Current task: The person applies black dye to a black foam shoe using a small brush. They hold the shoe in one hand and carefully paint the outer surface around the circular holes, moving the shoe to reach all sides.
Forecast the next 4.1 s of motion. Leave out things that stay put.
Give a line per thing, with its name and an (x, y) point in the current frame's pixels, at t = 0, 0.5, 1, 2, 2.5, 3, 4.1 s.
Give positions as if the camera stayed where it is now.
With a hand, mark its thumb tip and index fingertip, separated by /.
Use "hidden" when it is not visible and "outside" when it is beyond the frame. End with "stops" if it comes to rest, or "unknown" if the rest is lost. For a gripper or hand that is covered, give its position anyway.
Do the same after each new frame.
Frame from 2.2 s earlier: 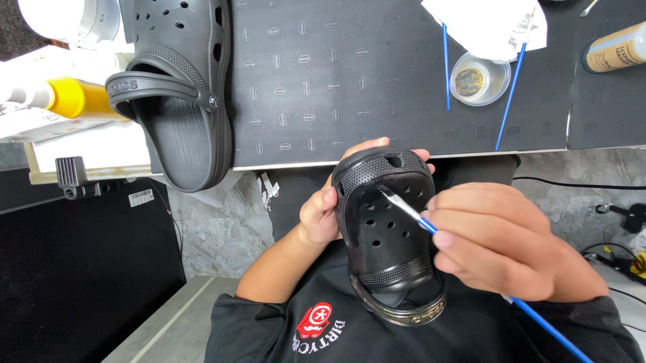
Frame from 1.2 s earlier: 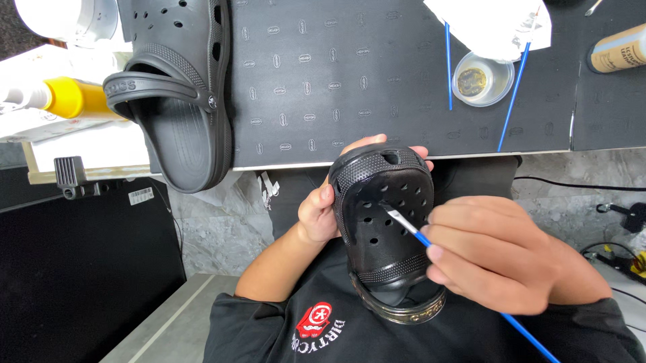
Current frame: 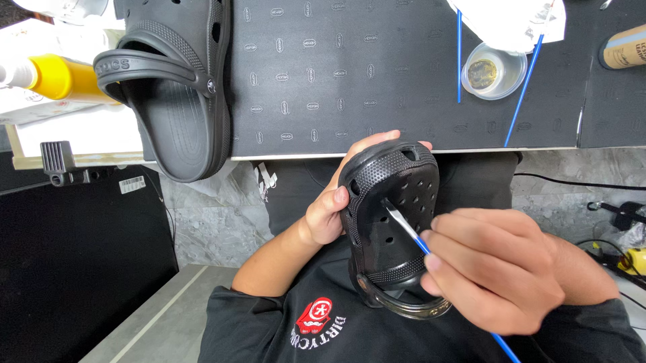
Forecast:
black foam clog with gold-lettered strap: (394, 225) (395, 218) (398, 217) (377, 166) (373, 108) stops
blue-handled flat paintbrush with black tip: (451, 282) (497, 248) (503, 253) (573, 124) outside (469, 33) (467, 23)
left hand: (344, 190)/(396, 133) (349, 181)/(392, 129) (347, 163)/(388, 120) (304, 89)/(363, 67) (304, 44)/(338, 19) (311, 54)/(349, 33) (316, 56)/(354, 42)
right hand: (408, 271)/(435, 258) (457, 248)/(470, 219) (436, 245)/(453, 206) (544, 122)/(558, 90) outside (403, 42)/outside (404, 50)/(419, 8)

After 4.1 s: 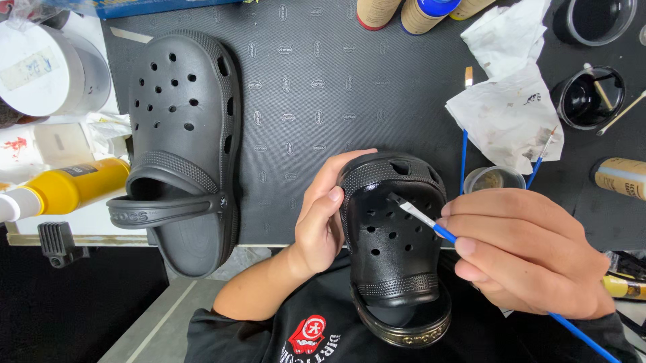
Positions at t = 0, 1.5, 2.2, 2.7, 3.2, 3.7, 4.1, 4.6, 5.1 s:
black foam clog with gold-lettered strap: (395, 242) (399, 249) (396, 247) (393, 246) (399, 248) (393, 249) (379, 244) (371, 249) (375, 249)
blue-handled flat paintbrush with black tip: (505, 278) (544, 269) (551, 266) outside outside outside (457, 99) outside (532, 134)
small plastic cup stained with black dye: (591, 99) (591, 99) (591, 99) (591, 99) (614, 96) (626, 98) (437, 118) (433, 130) (433, 130)
left hand: (337, 188)/(372, 153) (339, 191)/(373, 159) (337, 187)/(371, 156) (340, 183)/(363, 145) (343, 186)/(367, 148) (339, 185)/(362, 151) (317, 184)/(334, 146) (312, 187)/(331, 155) (315, 190)/(334, 163)
right hand: (438, 252)/(459, 239) (469, 244)/(485, 221) (465, 228)/(478, 212) outside (584, 135)/outside (585, 114)/outside (439, 159)/(446, 102) (571, 132)/(541, 107) (477, 133)/(481, 131)

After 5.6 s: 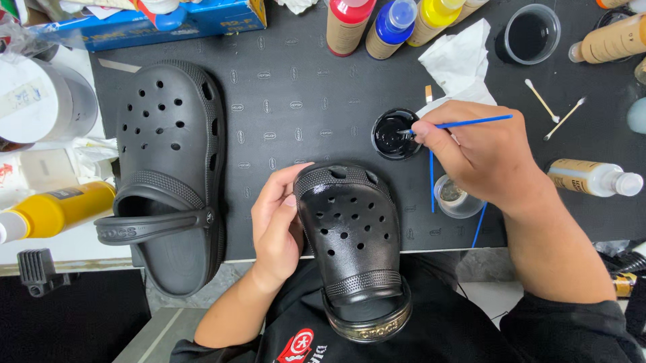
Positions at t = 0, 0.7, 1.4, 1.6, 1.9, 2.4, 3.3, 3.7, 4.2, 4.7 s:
blue-handled flat paintbrush with black tip: (456, 124) (481, 187) (417, 256) (421, 261) (415, 258) (418, 260) (428, 260) (428, 272) (406, 266) (408, 262)
right hand: (416, 131)/(420, 130) (456, 176)/(451, 168) (385, 245)/(391, 225) (388, 248)/(395, 228) (387, 249)/(393, 227) (388, 250)/(393, 230) (394, 251)/(396, 230) (400, 264)/(401, 244) (376, 263)/(381, 237) (377, 261)/(383, 234)

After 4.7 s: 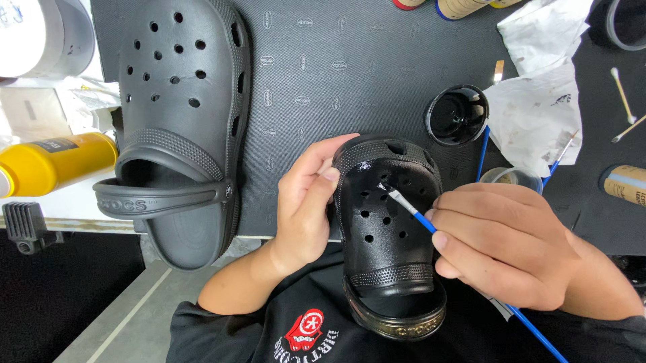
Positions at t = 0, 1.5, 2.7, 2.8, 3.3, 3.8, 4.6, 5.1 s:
blue-handled flat paintbrush with black tip: (472, 272) (479, 271) (518, 279) (522, 276) (475, 276) (456, 286) (453, 275) (455, 279)
right hand: (428, 263)/(444, 235) (432, 256)/(449, 232) (451, 246)/(470, 227) (453, 248)/(472, 227) (432, 258)/(451, 237) (416, 273)/(431, 250) (414, 269)/(428, 241) (411, 272)/(425, 245)

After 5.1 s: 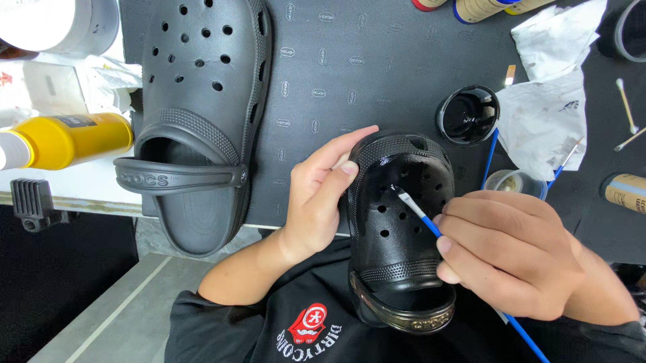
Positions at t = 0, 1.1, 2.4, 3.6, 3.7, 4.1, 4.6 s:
blue-handled flat paintbrush with black tip: (470, 273) (526, 264) (564, 287) (553, 104) (552, 111) (565, 247) (524, 285)
left hand: (352, 166)/(373, 131) (358, 163)/(370, 123) (350, 158)/(361, 120) (350, 158)/(360, 122) (350, 156)/(360, 121) (356, 154)/(365, 122) (363, 163)/(369, 128)
right hand: (425, 267)/(442, 239) (453, 240)/(467, 211) (496, 261)/(503, 223) (501, 106)/(501, 114) (506, 110)/(505, 115) (548, 244)/(525, 208) (454, 263)/(458, 231)

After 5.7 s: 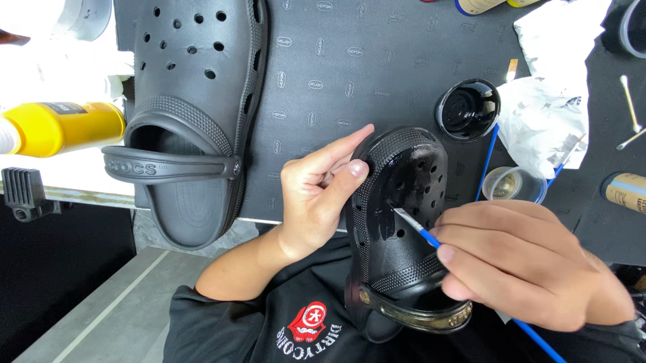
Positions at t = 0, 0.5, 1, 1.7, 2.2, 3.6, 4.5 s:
blue-handled flat paintbrush with black tip: (476, 283) (491, 284) (523, 292) (538, 259) (541, 272) (537, 293) (504, 291)
left hand: (362, 166)/(366, 129) (360, 165)/(363, 130) (361, 163)/(364, 128) (357, 161)/(361, 128) (355, 163)/(360, 130) (347, 162)/(354, 130) (356, 167)/(361, 134)
right hand: (431, 294)/(439, 246) (452, 281)/(461, 242) (466, 290)/(470, 250) (479, 247)/(482, 215) (467, 252)/(474, 224) (450, 269)/(462, 239) (458, 281)/(471, 251)

